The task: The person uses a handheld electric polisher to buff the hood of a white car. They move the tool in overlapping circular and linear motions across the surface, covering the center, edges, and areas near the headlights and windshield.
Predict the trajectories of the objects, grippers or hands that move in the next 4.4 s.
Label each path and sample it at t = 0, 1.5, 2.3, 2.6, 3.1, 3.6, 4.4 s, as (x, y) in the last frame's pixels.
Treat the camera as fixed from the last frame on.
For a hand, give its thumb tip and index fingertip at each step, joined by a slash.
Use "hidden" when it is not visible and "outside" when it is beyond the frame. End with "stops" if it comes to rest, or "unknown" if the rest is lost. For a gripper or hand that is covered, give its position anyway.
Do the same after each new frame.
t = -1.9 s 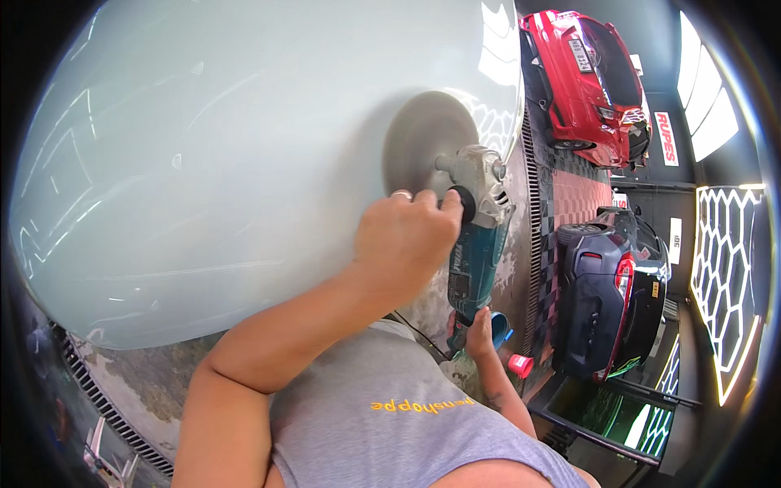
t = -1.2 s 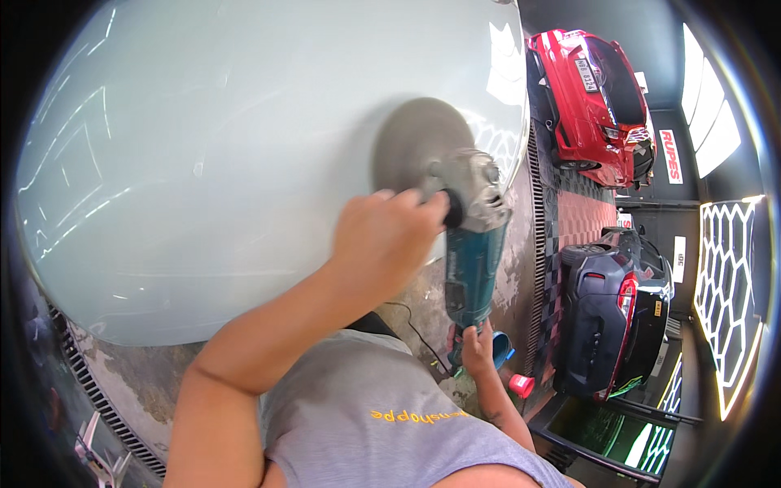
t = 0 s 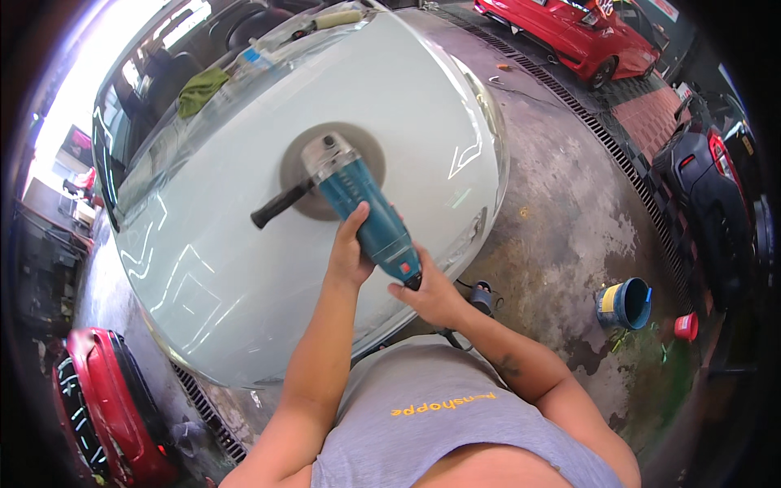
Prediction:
teal electric polisher: (356, 199) (420, 243) (459, 79) (481, 146) (419, 188) (384, 74) (379, 76)
left hand: (362, 204)/(384, 202) (434, 252)/(417, 225) (451, 68)/(449, 79) (492, 152)/(465, 143) (417, 231)/(393, 202) (366, 86)/(368, 84) (353, 96)/(354, 98)
right hand: (389, 289)/(412, 239) (506, 258)/(469, 224) (524, 109)/(493, 99) (543, 150)/(501, 132) (512, 168)/(452, 165) (478, 84)/(428, 72) (466, 71)/(412, 80)

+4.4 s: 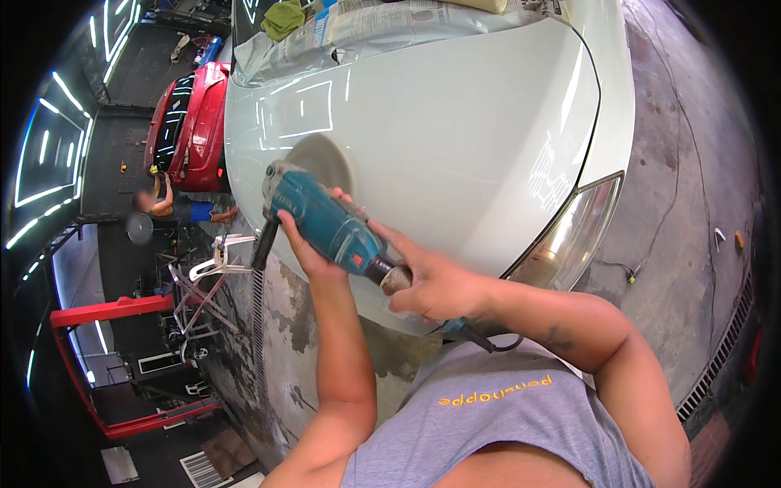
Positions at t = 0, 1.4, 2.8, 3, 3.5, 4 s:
teal electric polisher: (312, 210) (307, 173) (467, 166) (439, 194) (315, 276) (454, 186)
left hand: (273, 218)/(320, 187) (265, 187)/(309, 152) (410, 174)/(490, 149) (386, 202)/(463, 170) (284, 297)/(322, 258) (395, 189)/(478, 171)
right hand: (396, 306)/(378, 225) (388, 259)/(367, 181) (553, 348)/(564, 239) (530, 356)/(536, 254) (399, 355)/(379, 291) (548, 340)/(551, 234)

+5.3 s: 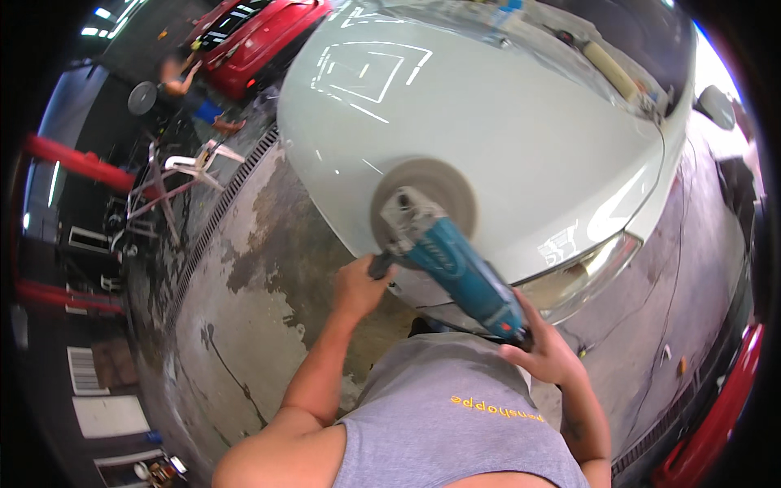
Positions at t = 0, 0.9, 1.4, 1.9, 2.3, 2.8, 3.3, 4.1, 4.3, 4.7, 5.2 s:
teal electric polisher: (442, 250) (366, 231) (344, 223) (383, 293) (329, 247) (298, 167) (285, 130) (294, 170) (284, 148) (279, 129) (293, 181)
left hand: (395, 269)/(380, 266) (328, 235)/(324, 229) (311, 220)/(310, 213) (338, 263)/(351, 252) (291, 212)/(303, 210) (282, 148)/(289, 145) (276, 126)/(281, 123) (269, 145)/(282, 139) (266, 129)/(277, 122) (264, 115)/(273, 109) (265, 156)/(279, 149)
right hand: (505, 347)/(519, 290) (386, 302)/(416, 279) (343, 297)/(380, 288) (354, 337)/(363, 341) (311, 287)/(317, 290) (264, 210)/(286, 215) (257, 185)/(285, 178) (275, 207)/(286, 211) (264, 186)/(277, 189) (265, 169)/(276, 167) (278, 210)/(289, 219)

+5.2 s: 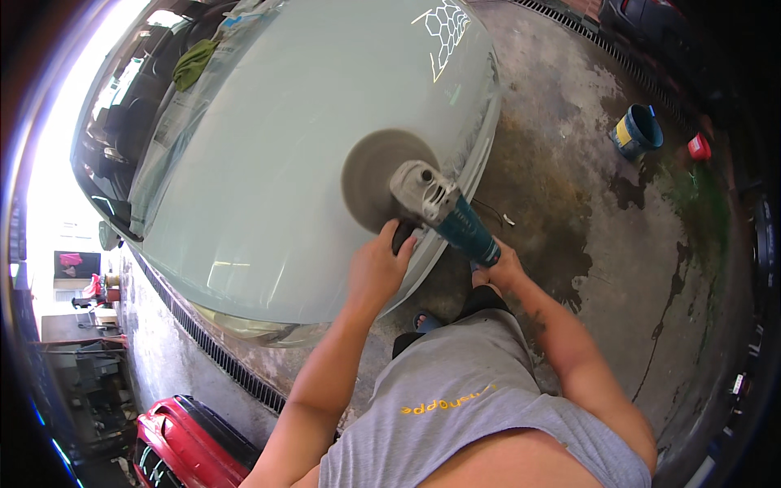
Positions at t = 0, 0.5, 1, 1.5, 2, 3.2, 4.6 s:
teal electric polisher: (439, 207) (477, 177) (385, 309) (347, 332) (440, 229) (303, 341) (322, 350)
left hand: (414, 240)/(396, 225) (457, 212)/(439, 198) (363, 349)/(347, 331) (332, 368)/(316, 349) (425, 268)/(406, 251) (282, 373)/(272, 358) (298, 386)/(290, 367)
right hand: (480, 265)/(485, 240) (507, 241)/(508, 223) (434, 338)/(435, 312) (393, 358)/(394, 337) (472, 292)/(473, 275) (368, 375)/(369, 353) (372, 375)/(374, 359)

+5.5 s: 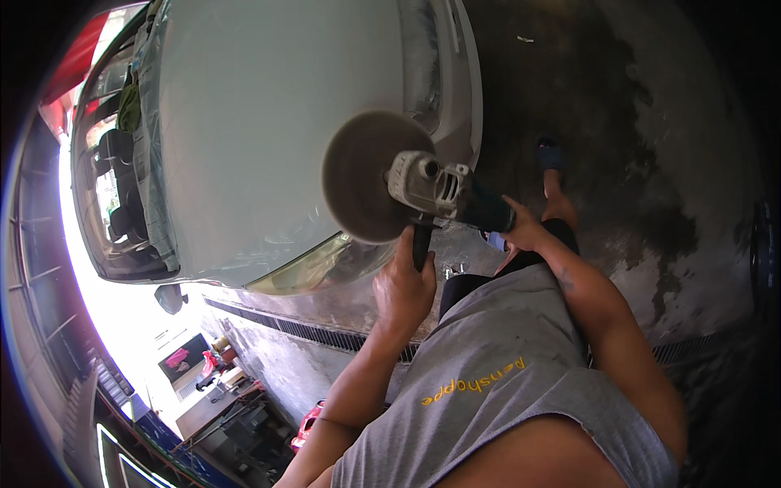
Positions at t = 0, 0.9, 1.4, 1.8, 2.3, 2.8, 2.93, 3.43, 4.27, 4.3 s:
teal electric polisher: (439, 189) (335, 246) (357, 179) (296, 148) (285, 280) (367, 241) (376, 241) (411, 264) (287, 294) (283, 296)
left hand: (430, 254)/(409, 226) (330, 301)/(307, 283) (306, 235)/(284, 216) (343, 250)/(349, 220) (310, 350)/(298, 325) (356, 329)/(328, 288) (366, 334)/(334, 293) (417, 352)/(381, 318) (321, 362)/(287, 336) (315, 361)/(282, 335)
right hand: (498, 228)/(494, 199) (444, 274)/(433, 225) (373, 235)/(367, 176) (277, 175)/(293, 169) (267, 316)/(278, 284) (353, 274)/(349, 251) (360, 281)/(356, 256) (402, 299)/(396, 274) (275, 344)/(279, 309) (273, 343)/(276, 307)

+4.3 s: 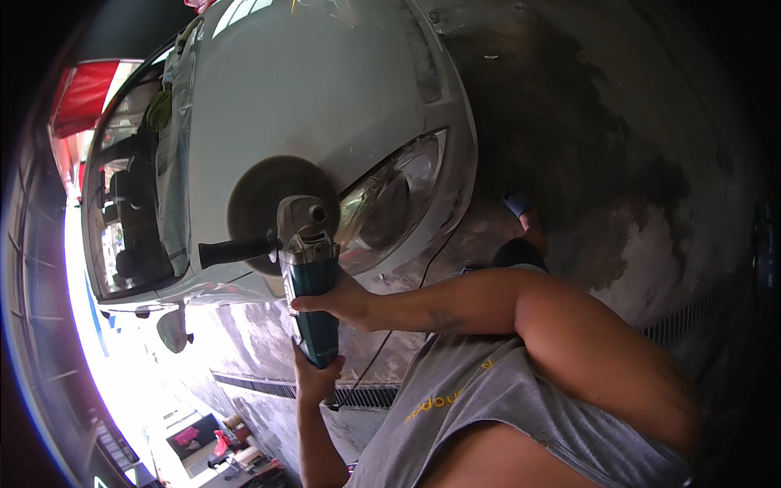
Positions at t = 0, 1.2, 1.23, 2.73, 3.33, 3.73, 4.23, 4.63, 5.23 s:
teal electric polisher: (309, 262) (364, 178) (391, 156) (474, 186) (389, 236) (435, 209) (398, 235) (445, 216) (418, 227)
left hand: (346, 355)/(302, 331) (439, 267)/(399, 253) (452, 253)/(410, 241) (488, 234)/(468, 229) (406, 286)/(386, 281) (433, 250)/(416, 240) (405, 272)/(389, 268) (452, 249)/(435, 241) (424, 261)/(407, 255)
right hand: (297, 301)/(302, 268) (369, 227)/(376, 190) (384, 210)/(389, 176) (526, 207)/(489, 172) (457, 245)/(414, 203) (503, 229)/(495, 209) (481, 233)/(474, 222) (508, 227)/(499, 218) (493, 224)/(486, 217)

